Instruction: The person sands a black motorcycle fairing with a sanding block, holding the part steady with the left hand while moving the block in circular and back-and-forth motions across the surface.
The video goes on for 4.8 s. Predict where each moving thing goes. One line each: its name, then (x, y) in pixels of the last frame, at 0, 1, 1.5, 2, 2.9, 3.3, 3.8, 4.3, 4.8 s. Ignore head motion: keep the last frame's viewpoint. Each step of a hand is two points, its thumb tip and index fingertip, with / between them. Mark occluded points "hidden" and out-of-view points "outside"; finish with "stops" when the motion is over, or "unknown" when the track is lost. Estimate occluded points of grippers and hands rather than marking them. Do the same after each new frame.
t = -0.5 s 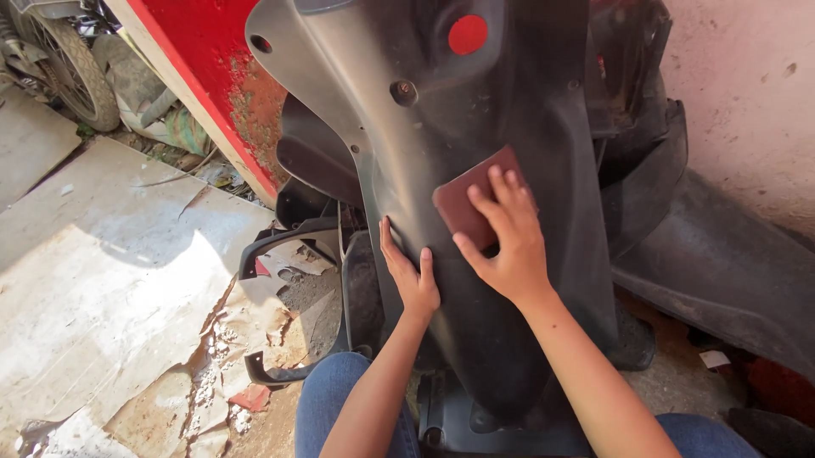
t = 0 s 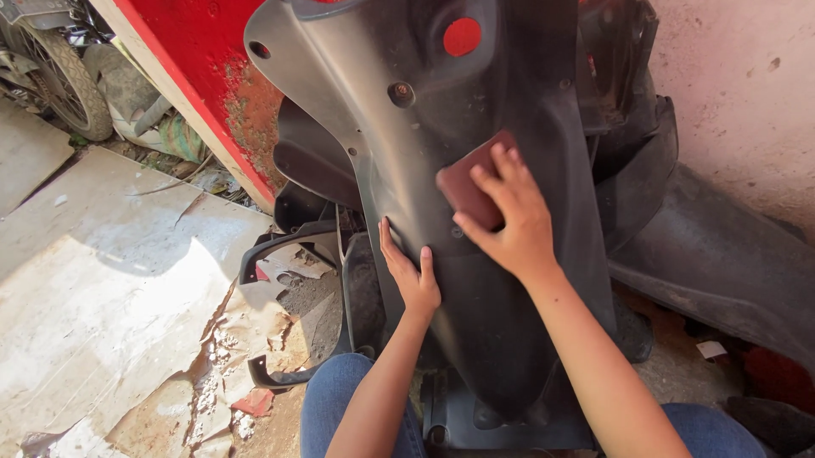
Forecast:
reddish-brown sanding pad: (483, 182) (520, 206) (495, 264) (508, 263) (501, 270) (490, 289) (541, 263) (538, 267) (534, 271)
right hand: (459, 216)/(478, 170) (500, 233)/(519, 193) (480, 300)/(485, 262) (493, 298)/(509, 254) (495, 297)/(499, 263) (481, 319)/(484, 281) (525, 285)/(550, 247) (518, 292)/(546, 250) (513, 297)/(540, 256)

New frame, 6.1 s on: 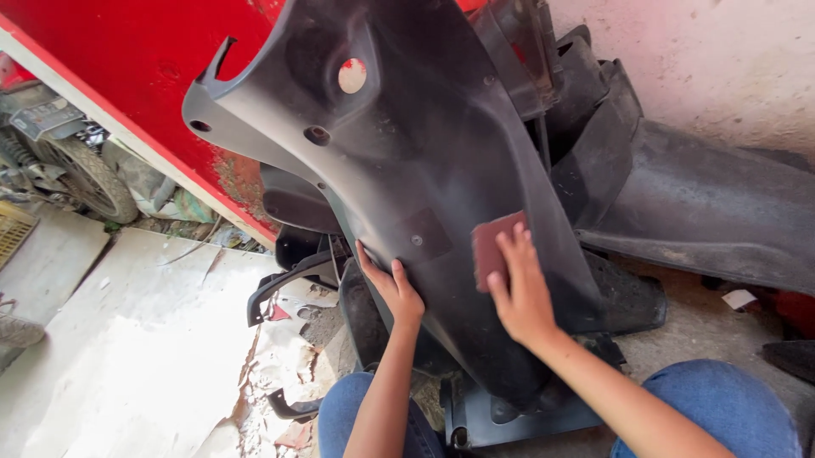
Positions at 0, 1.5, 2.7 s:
large black motorcycle fairing: (416, 188) (410, 180) (382, 124)
reddish-brown sanding pad: (502, 252) (518, 246) (508, 194)
left hand: (394, 259)/(358, 243) (399, 298)/(377, 324) (379, 272)/(349, 284)
right hand: (492, 273)/(504, 234) (515, 273)/(570, 243) (509, 219)/(559, 190)

